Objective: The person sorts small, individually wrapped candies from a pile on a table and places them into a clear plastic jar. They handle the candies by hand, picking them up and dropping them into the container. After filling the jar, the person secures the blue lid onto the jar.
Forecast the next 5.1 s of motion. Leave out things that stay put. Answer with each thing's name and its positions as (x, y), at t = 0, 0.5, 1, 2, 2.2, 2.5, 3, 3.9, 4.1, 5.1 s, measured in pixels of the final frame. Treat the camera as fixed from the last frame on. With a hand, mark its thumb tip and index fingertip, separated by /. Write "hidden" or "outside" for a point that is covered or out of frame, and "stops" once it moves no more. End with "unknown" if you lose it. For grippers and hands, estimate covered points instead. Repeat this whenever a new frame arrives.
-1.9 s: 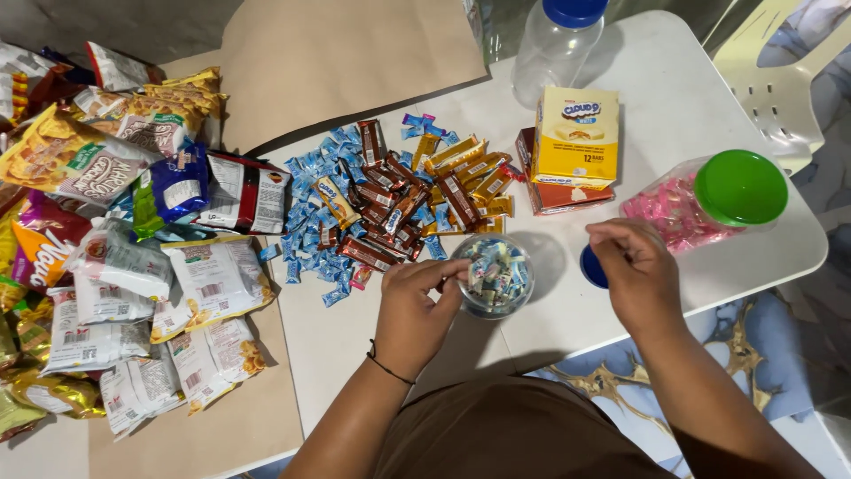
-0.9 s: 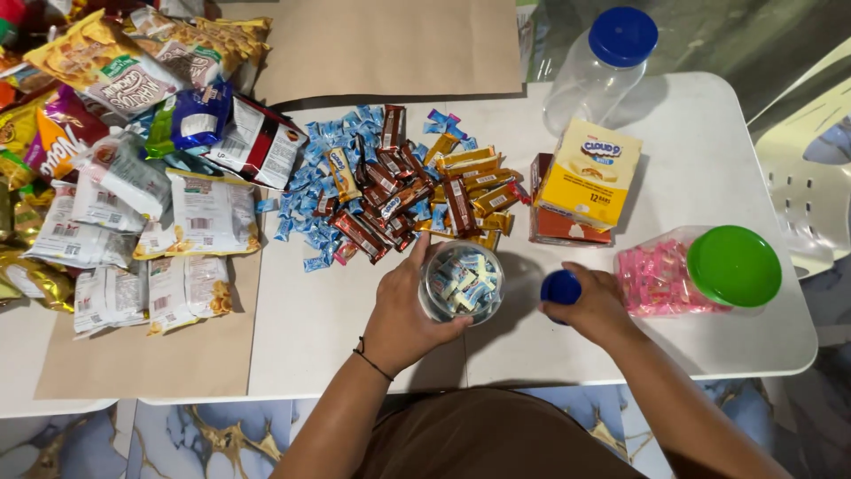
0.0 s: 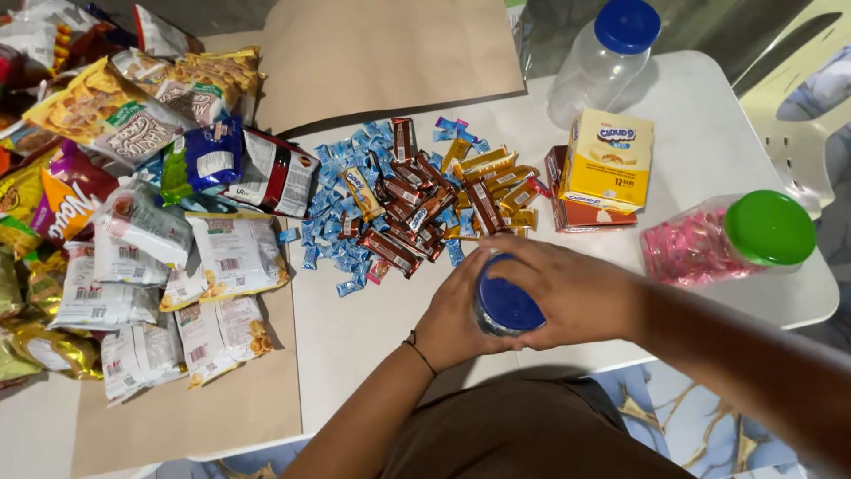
clear candy jar with blue label: (495, 306) (486, 306) (494, 326) (484, 310) (481, 309) (498, 309) (656, 247) (747, 189) stops
blue jar lid: (511, 295) (500, 289) (512, 308) (493, 303) (495, 304) (514, 298) (741, 220) outside stops
green-lidded jar of pink candies: (715, 241) (715, 241) (715, 241) (715, 241) (715, 241) (715, 241) (736, 251) (798, 268) (775, 255) (775, 255)
empty clear plastic jar: (596, 72) (596, 72) (596, 72) (596, 72) (596, 72) (596, 72) (596, 72) (596, 72) (596, 72) (456, 275)
blue jar lid: (628, 25) (628, 25) (628, 25) (628, 25) (628, 25) (628, 25) (628, 25) (628, 25) (628, 25) (465, 249)
left hand: (518, 347)/(482, 247) (515, 335)/(502, 262) (509, 347)/(516, 270) (503, 352)/(502, 269) (514, 352)/(502, 269) (521, 356)/(491, 259) (764, 284)/(695, 186) (822, 210)/(797, 119) (760, 204)/(746, 145) (498, 314)/(418, 233)
right hand: (520, 339)/(491, 261) (512, 336)/(463, 291) (508, 333)/(472, 277) (471, 336)/(474, 259) (471, 335)/(472, 270) (677, 252)/(748, 202) (778, 272)/outside outside (787, 102)/(846, 32) (451, 291)/(456, 207)

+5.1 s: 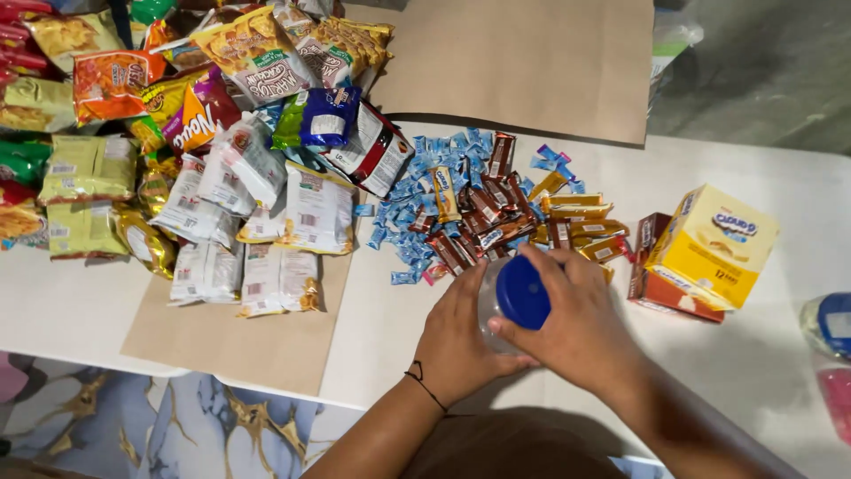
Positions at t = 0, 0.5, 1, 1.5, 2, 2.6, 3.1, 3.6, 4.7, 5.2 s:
empty clear plastic jar: (500, 309) (459, 339) (458, 351) (470, 362) (473, 368) (507, 358) (646, 351) (686, 345) (707, 344) (707, 344)
blue jar lid: (524, 291) (462, 335) (464, 345) (486, 358) (492, 372) (616, 362) (726, 383) (736, 388) stops
left hand: (535, 366)/(481, 260) (456, 381)/(453, 284) (449, 410)/(465, 300) (471, 414)/(495, 311) (475, 416)/(497, 321) (503, 423)/(504, 313) (667, 410)/(662, 301) (730, 410)/(705, 289) (389, 292)/(384, 271) (387, 291)/(386, 276)
right hand: (496, 327)/(527, 247) (447, 371)/(442, 302) (452, 399)/(482, 312) (522, 412)/(460, 384) (508, 424)/(465, 344) (592, 379)/(641, 360) (698, 394)/(735, 397) (702, 398)/(749, 391) (410, 266)/(413, 257) (397, 262)/(400, 249)

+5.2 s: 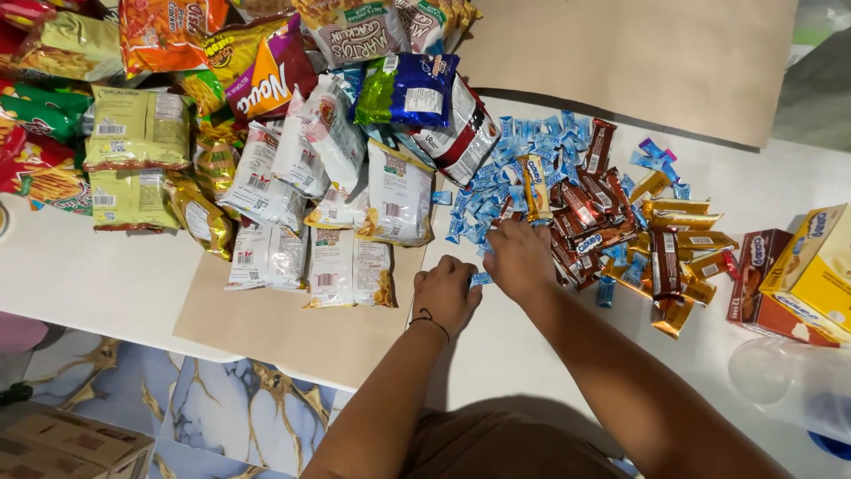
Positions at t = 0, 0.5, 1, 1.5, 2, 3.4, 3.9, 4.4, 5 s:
small blue wrapped candy: (480, 278) (532, 285) (612, 330) (624, 382) (624, 382) (624, 382) hidden hidden hidden
small blue wrapped candy: hidden (564, 267) (637, 330) (658, 371) (657, 375) (657, 375) hidden hidden hidden
small blue wrapped candy: hidden hidden (625, 290) (625, 290) (618, 287) (646, 359) (628, 383) hidden hidden
small blue wrapped candy: hidden hidden hidden hidden hidden (674, 355) (665, 378) hidden hidden
left hand: (478, 291)/(475, 273) (530, 300)/(522, 281) (611, 343)/(604, 325) (621, 354)/(623, 337) (625, 305)/(599, 287) (629, 354)/(623, 348) (606, 375)/(598, 369) (563, 353)/(554, 355) (450, 256)/(450, 231)
right hand: (488, 259)/(491, 243) (579, 271)/(577, 269) (665, 336)/(662, 330) (684, 372)/(687, 355) (644, 285)/(646, 266) (680, 358)/(673, 350) (662, 380)/(671, 371) (632, 355)/(639, 349) (496, 283)/(493, 271)

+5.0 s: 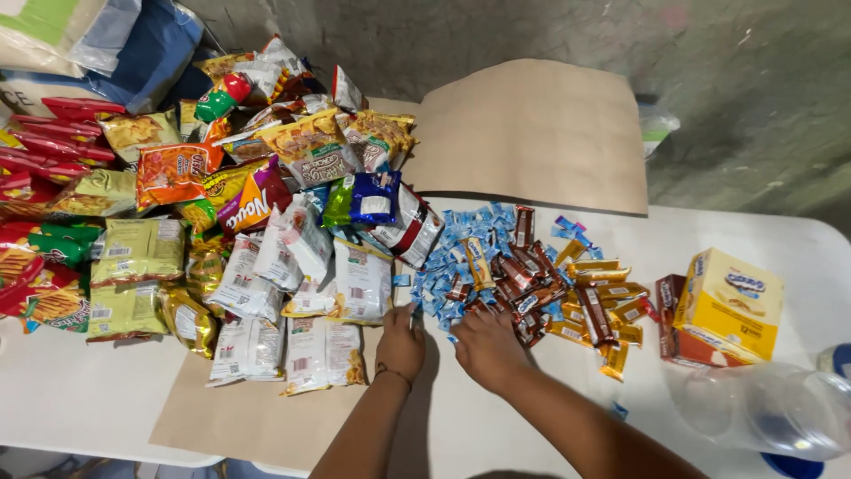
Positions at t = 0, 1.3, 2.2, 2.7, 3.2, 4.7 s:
small blue wrapped candy: hidden (424, 317) (589, 377) (591, 416) hidden hidden
small blue wrapped candy: hidden (480, 301) (615, 387) (634, 441) (612, 443) (612, 443)
left hand: (418, 327)/(415, 305) (426, 326)/(420, 316) (578, 375)/(578, 375) (591, 389)/(595, 387) (494, 353)/(500, 340) (457, 315)/(447, 300)
right hand: (458, 344)/(454, 334) (475, 310)/(483, 308) (639, 383)/(631, 386) (641, 419)/(645, 397) (580, 376)/(576, 366) (486, 297)/(484, 289)

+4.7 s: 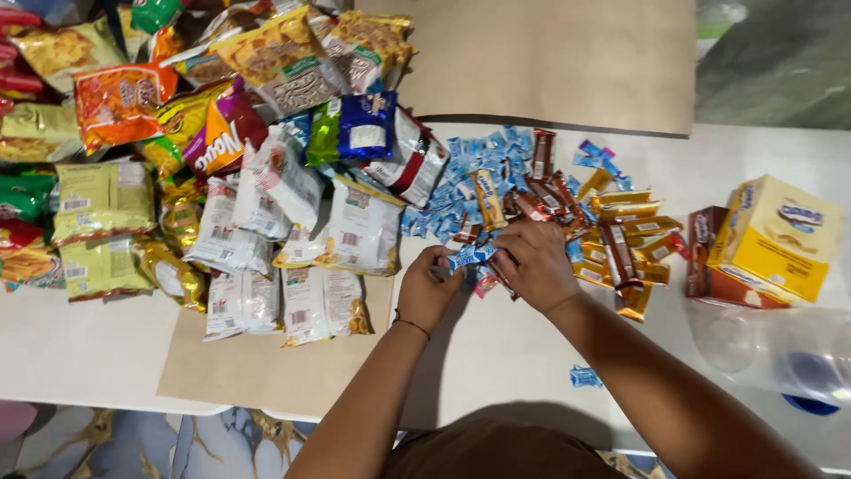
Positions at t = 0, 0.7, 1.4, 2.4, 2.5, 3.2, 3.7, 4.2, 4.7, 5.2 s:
small blue wrapped candy: (461, 259) (618, 307) (650, 339) hidden hidden hidden hidden hidden hidden hidden
small blue wrapped candy: (485, 250) (658, 315) (680, 343) hidden hidden hidden hidden hidden hidden hidden
small blue wrapped candy: hidden hidden hidden hidden hidden hidden (438, 234) (492, 242) (561, 277) (616, 340)
small blue wrapped candy: hidden hidden hidden hidden hidden hidden hidden (530, 235) (622, 290) (658, 355)
left hand: (466, 272)/(454, 255) (616, 321)/(603, 300) (647, 350)/(638, 326) (493, 299)/(500, 287) (459, 274)/(464, 256) (427, 250)/(424, 244) (441, 242)/(445, 240) (482, 258)/(492, 233) (559, 289)/(551, 273) (614, 356)/(608, 340)
right hand: (499, 254)/(497, 246) (658, 333)/(665, 315) (682, 368)/(693, 354) (603, 320)/(605, 310) (566, 290)/(567, 278) (448, 236)/(437, 217) (477, 208)/(479, 203) (545, 245)/(532, 225) (640, 302)/(636, 294) (670, 366)/(669, 354)

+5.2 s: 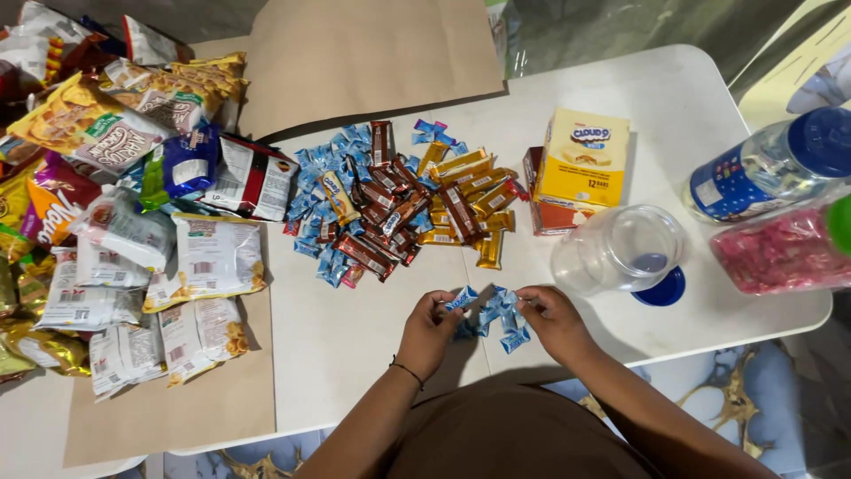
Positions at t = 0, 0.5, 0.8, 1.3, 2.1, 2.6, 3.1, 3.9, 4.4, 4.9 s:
small blue wrapped candy: (461, 298) (493, 297) (494, 294) hidden hidden hidden hidden hidden hidden hidden
small blue wrapped candy: (508, 301) (535, 323) (533, 324) hidden hidden hidden hidden hidden hidden hidden
small blue wrapped candy: hidden hidden hidden hidden hidden (294, 271) (324, 276) (467, 292) (472, 292) hidden
small blue wrapped candy: hidden hidden hidden hidden hidden (320, 257) (367, 254) (521, 291) (528, 317) (524, 316)
left hand: (460, 312)/(457, 300) (485, 305)/(482, 296) (474, 314)/(490, 302) (392, 309)/(397, 296) (314, 290)/(307, 276) (281, 281)/(291, 287) (313, 281)/(318, 294) (451, 297)/(454, 302) (455, 301)/(459, 302) (469, 314)/(475, 312)
right hand: (518, 307)/(518, 297) (549, 323)/(541, 321) (544, 328)/(536, 326) (486, 318)/(480, 314) (336, 292)/(327, 276) (319, 268)/(328, 254) (374, 262)/(376, 247) (541, 303)/(536, 297) (542, 312)/(531, 302) (541, 315)/(529, 305)

